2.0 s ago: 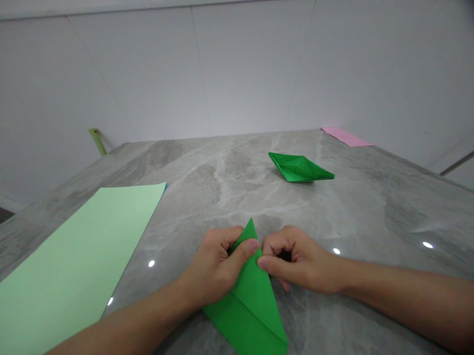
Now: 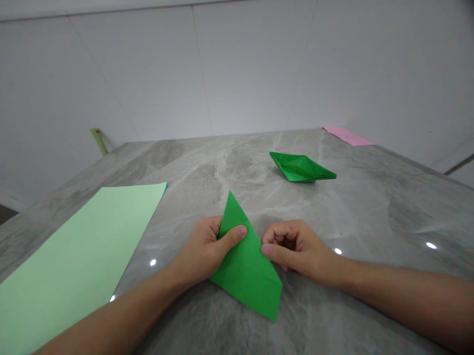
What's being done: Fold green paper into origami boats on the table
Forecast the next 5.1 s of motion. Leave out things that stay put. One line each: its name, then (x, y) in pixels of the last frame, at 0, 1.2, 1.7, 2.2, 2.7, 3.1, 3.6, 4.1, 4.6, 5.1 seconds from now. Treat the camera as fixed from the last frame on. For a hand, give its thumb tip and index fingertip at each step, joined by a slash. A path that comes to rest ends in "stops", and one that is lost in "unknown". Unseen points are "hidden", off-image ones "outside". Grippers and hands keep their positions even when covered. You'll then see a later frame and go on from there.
partly folded green paper sheet: (244, 262) (238, 310) (239, 306) (229, 309) (225, 315) (245, 309) (248, 303) (253, 290) stops
left hand: (250, 230)/(240, 248) (265, 263)/(233, 277) (262, 254)/(240, 272) (266, 264)/(234, 275) (265, 275)/(234, 283) (265, 263)/(235, 275) (260, 251)/(236, 269) (254, 242)/(230, 264) (261, 254)/(246, 273) (263, 259)/(247, 281)
right hand: (259, 252)/(271, 259) (261, 251)/(271, 256) (264, 249)/(275, 261) (262, 271)/(282, 277) (266, 261)/(282, 273) (261, 255)/(279, 263) (261, 260)/(281, 267) (260, 246)/(275, 255) (260, 251)/(278, 261) (260, 253)/(278, 262)

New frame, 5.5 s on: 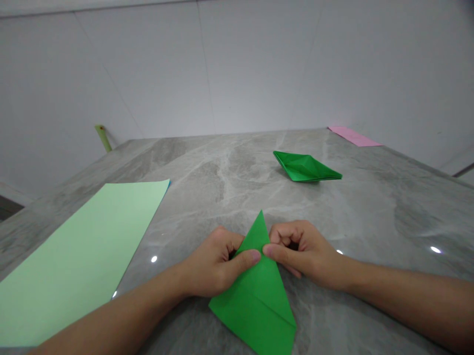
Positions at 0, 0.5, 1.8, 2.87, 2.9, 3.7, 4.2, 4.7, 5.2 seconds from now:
partly folded green paper sheet: (256, 292) (256, 290) (248, 255) (258, 283) (261, 285) (256, 293) (251, 284) (248, 267) (247, 268)
left hand: (265, 256)/(246, 279) (263, 253)/(244, 276) (249, 223)/(244, 241) (244, 217)/(267, 228) (247, 220)/(267, 230) (252, 232)/(245, 240) (253, 240)/(252, 244) (249, 249)/(250, 243) (248, 254)/(249, 245)
right hand: (262, 253)/(282, 262) (263, 252)/(281, 261) (263, 233)/(270, 241) (274, 255)/(280, 261) (275, 256)/(280, 261) (279, 251)/(288, 255) (267, 252)/(271, 250) (259, 245)/(259, 241) (258, 260)/(248, 241)

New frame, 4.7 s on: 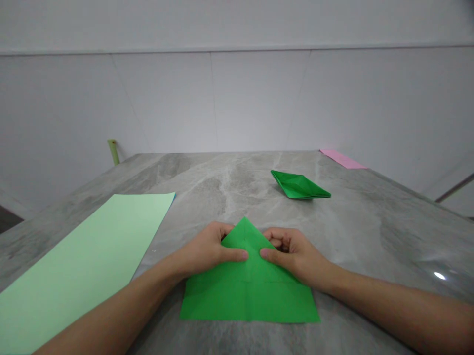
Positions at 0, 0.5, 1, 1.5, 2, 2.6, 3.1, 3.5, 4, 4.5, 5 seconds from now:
partly folded green paper sheet: (248, 277) (247, 279) (247, 278) (246, 275) (250, 254) stops
left hand: (250, 260)/(250, 255) (248, 265)/(249, 257) (247, 262)/(248, 253) (248, 248)/(247, 239) (245, 263)/(249, 245) (246, 255)/(248, 261) stops
right hand: (259, 256)/(259, 253) (258, 269)/(248, 253) (255, 270)/(250, 254) (257, 266)/(248, 248) (261, 252)/(257, 240) (256, 256)/(252, 248) (256, 256)/(251, 247) (257, 257)/(247, 248) (258, 262)/(247, 249) stops

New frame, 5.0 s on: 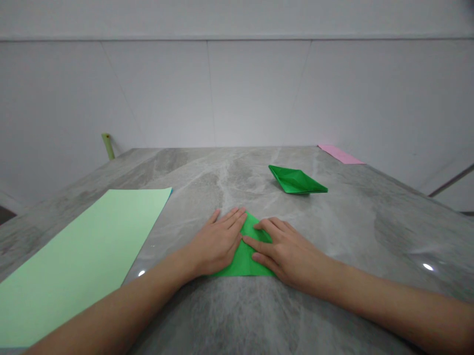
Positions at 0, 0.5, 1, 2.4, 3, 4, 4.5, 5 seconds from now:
left hand: (240, 236)/(248, 218) (239, 239)/(247, 220) (230, 259)/(234, 235) (232, 262)/(236, 236) (244, 222)/(245, 209) (251, 238)/(245, 211) (250, 239)/(250, 213) (253, 243)/(248, 211)
right hand: (254, 256)/(244, 242) (254, 256)/(244, 242) (254, 255)/(243, 241) (254, 254)/(244, 241) (254, 254)/(245, 243) (269, 251)/(255, 245) (274, 250)/(260, 234) (271, 256)/(255, 246)

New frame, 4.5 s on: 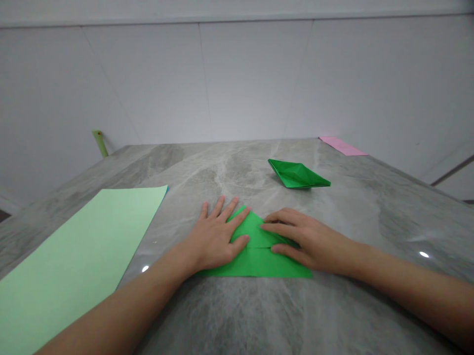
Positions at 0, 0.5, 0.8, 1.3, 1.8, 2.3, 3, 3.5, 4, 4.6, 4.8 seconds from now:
left hand: (250, 237)/(249, 210) (252, 241)/(247, 208) (251, 239)/(247, 208) (250, 237)/(245, 208) (251, 237)/(244, 212) (249, 237)/(248, 210) (249, 237)/(246, 213) (249, 240)/(244, 210) (252, 249)/(247, 207) (243, 236)/(250, 209) (242, 236)/(249, 209)
right hand: (275, 248)/(260, 231) (271, 254)/(255, 244) (270, 254)/(254, 247) (270, 253)/(254, 246) (267, 251)/(253, 244) (254, 236)/(241, 215) (309, 315)/(287, 250) (252, 226)/(245, 218) (251, 229)/(251, 230) (255, 250)/(254, 256) (259, 270)/(258, 277)

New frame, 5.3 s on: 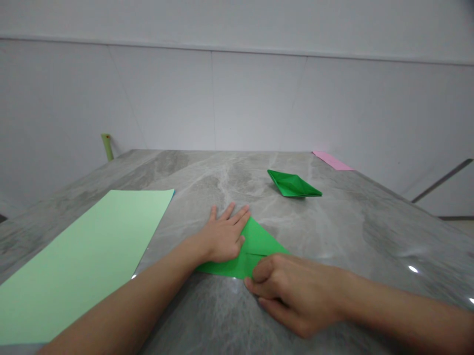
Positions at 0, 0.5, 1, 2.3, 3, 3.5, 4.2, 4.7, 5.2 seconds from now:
partly folded green paper sheet: (247, 251) (248, 255) (248, 253) (245, 255) (245, 254) (245, 247) (245, 246) (239, 247) (236, 238)
left hand: (244, 239)/(251, 215) (250, 252)/(252, 214) unknown
right hand: (263, 301)/(274, 314) (248, 223)/(261, 225) (250, 231)/(264, 229) (248, 240)/(263, 239) (246, 237)/(259, 243) (242, 233)/(254, 237) (241, 241)/(256, 247) (243, 270)/(268, 270) (265, 241)/(273, 241)

